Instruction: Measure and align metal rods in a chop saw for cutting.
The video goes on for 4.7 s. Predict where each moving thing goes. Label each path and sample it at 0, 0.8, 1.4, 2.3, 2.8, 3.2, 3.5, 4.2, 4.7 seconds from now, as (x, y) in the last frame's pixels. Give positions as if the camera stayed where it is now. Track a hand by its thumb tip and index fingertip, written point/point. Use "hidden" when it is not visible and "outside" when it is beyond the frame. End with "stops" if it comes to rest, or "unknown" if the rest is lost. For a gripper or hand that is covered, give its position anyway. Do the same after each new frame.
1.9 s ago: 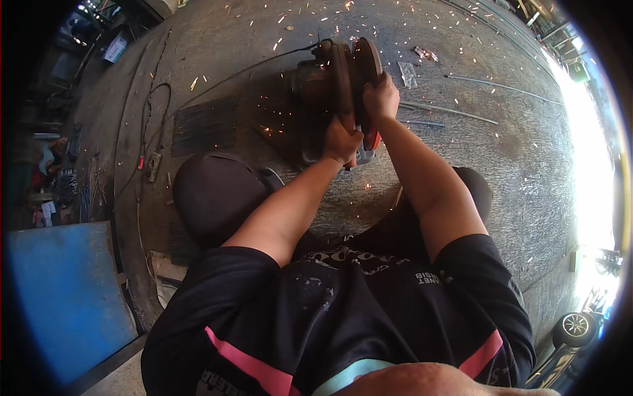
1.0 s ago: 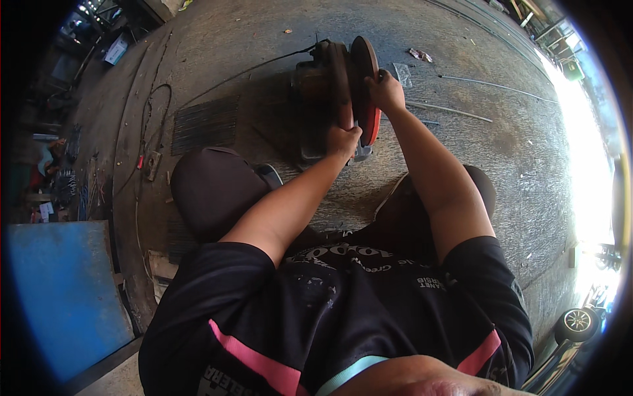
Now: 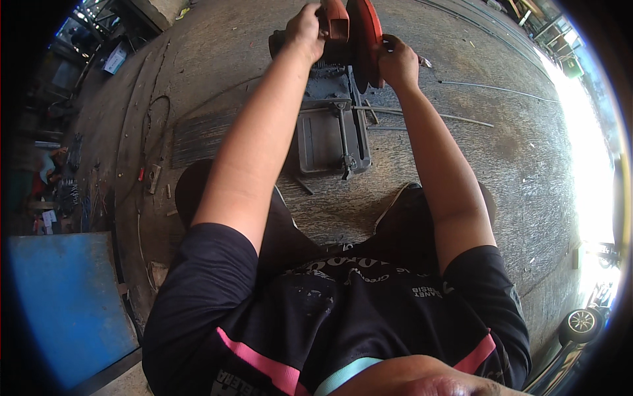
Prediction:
red chop saw head: (344, 35) (328, 42) stops
left hand: (317, 3)/(323, 7) (352, 181)/(339, 180) (338, 184)/(332, 182) (338, 172)/(326, 173) (338, 171)/(330, 169) (332, 171)/(318, 159) (362, 171)/(331, 159) (339, 168)/(324, 161) (330, 171)/(318, 157)
right hand: (376, 43)/(382, 37) (393, 34)/(394, 40) (378, 181)/(378, 181) (382, 179)/(378, 181) (386, 181)/(387, 182) (387, 181)/(389, 181) (371, 186)/(361, 185) (392, 178)/(392, 179) (390, 177)/(389, 177)

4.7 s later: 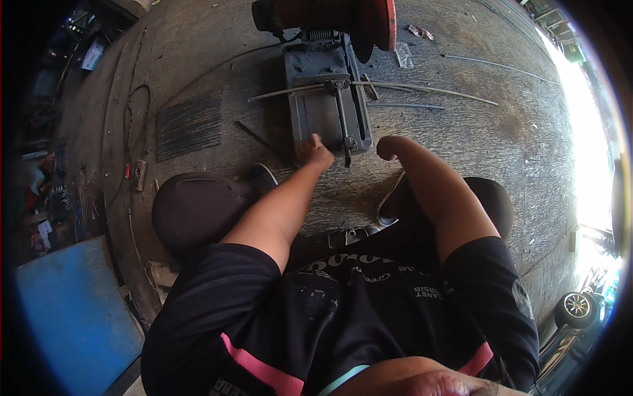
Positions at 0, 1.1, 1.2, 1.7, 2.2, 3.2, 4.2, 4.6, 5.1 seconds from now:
left hand: (327, 152)/(314, 137) (334, 142)/(320, 127) (328, 135)/(314, 123) (360, 162)/(341, 139) (355, 160)/(335, 137) (334, 164)/(325, 136) (331, 147)/(324, 136) (300, 118)/(294, 121) (273, 93)/(278, 95)
right hand: (391, 156)/(390, 156) (382, 161)/(372, 160) (370, 161)/(356, 160) (388, 158)/(373, 162) (396, 155)/(384, 159) (386, 157)/(383, 159) (382, 169)/(381, 169) (329, 131)/(329, 134) (304, 94)/(302, 95)

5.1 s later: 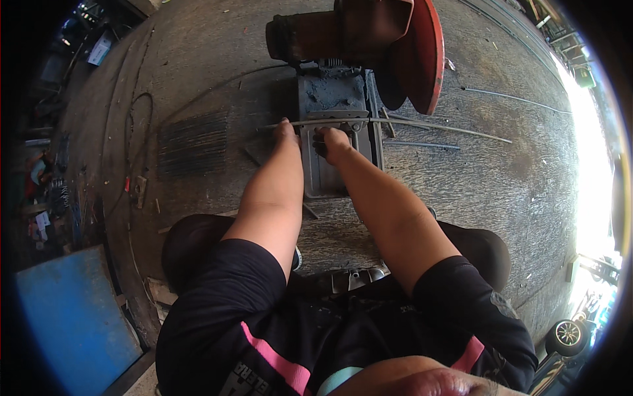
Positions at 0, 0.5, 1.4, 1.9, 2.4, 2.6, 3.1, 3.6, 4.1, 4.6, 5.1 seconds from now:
red chop saw head: (371, 36) (371, 36) (371, 36) (371, 36) (371, 36) (371, 36) (371, 36) (371, 36) (371, 36) (371, 36) (346, 25)
short metal rod: (316, 122) (283, 111) (347, 162) (358, 172) (367, 182) (394, 137) (382, 140) (414, 219) (469, 182) (461, 153) (416, 155)
left hand: (283, 119)/(288, 121) (251, 101)/(254, 101) (337, 90)/(363, 94) (374, 128)/(380, 115) (323, 55)/(336, 64) (327, 52)/(342, 70) (385, 77)/(371, 59) (434, 180)/(448, 151) (458, 120)/(443, 104) outside outside
right hand: (318, 127)/(314, 128) (301, 123)/(304, 112) (354, 188)/(342, 176) (357, 186)/(354, 163) (383, 176)/(349, 182) (407, 111)/(367, 145) (386, 180)/(374, 176) (379, 227)/(372, 210) (475, 168)/(448, 163) (455, 131)/(450, 134) (409, 139)/(399, 143)

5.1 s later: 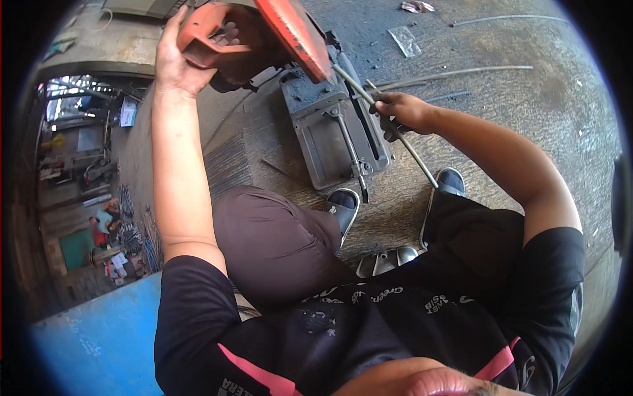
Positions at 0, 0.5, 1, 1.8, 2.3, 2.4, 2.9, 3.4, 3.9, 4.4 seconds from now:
short metal rod: (387, 119) (392, 140) (386, 144) (383, 144) (384, 144) (385, 144) (385, 142) (386, 136) (383, 141) (379, 147)
right hand: (378, 105)/(375, 112) (376, 114)/(372, 126) (366, 116)/(366, 126) (363, 120)/(365, 128) (362, 121)/(364, 129) (363, 122)/(365, 129) (363, 122)/(366, 128) (365, 126)/(370, 120) (364, 129)/(371, 126) (359, 127)/(362, 131)

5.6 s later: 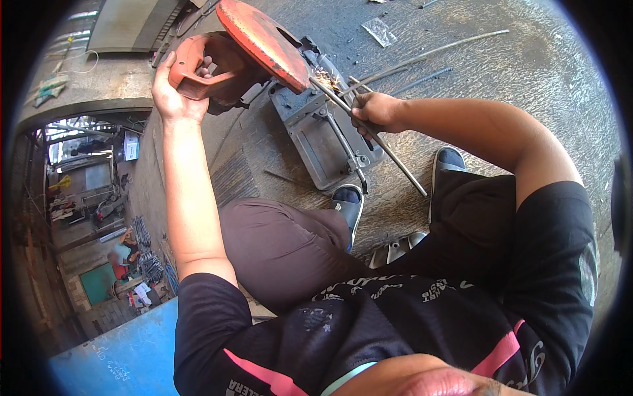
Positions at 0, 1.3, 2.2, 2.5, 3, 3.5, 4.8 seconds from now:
short metal rod: (370, 132) (374, 130) (371, 127) (370, 129) (368, 131) (373, 123) (378, 47)
right hand: (352, 112)/(353, 118) (346, 113)/(355, 113) (342, 108)/(349, 110) (344, 108)/(347, 113) (346, 107)/(343, 119) (350, 107)/(351, 111) (346, 61)/(346, 56)

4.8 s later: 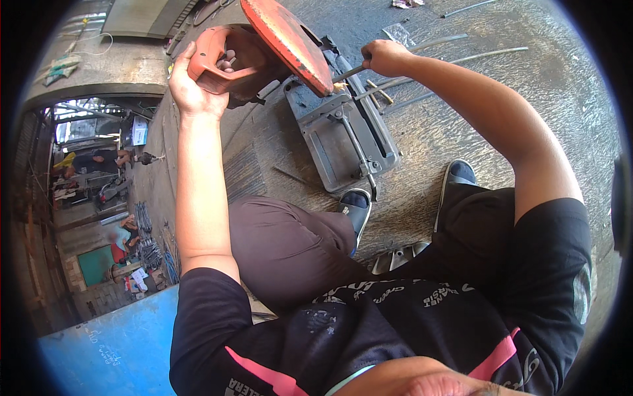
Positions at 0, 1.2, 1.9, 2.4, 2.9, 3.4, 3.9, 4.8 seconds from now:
short metal rod: (400, 53) (401, 54) (401, 55) (400, 54) (401, 53) (401, 53) (400, 38) (393, 39)

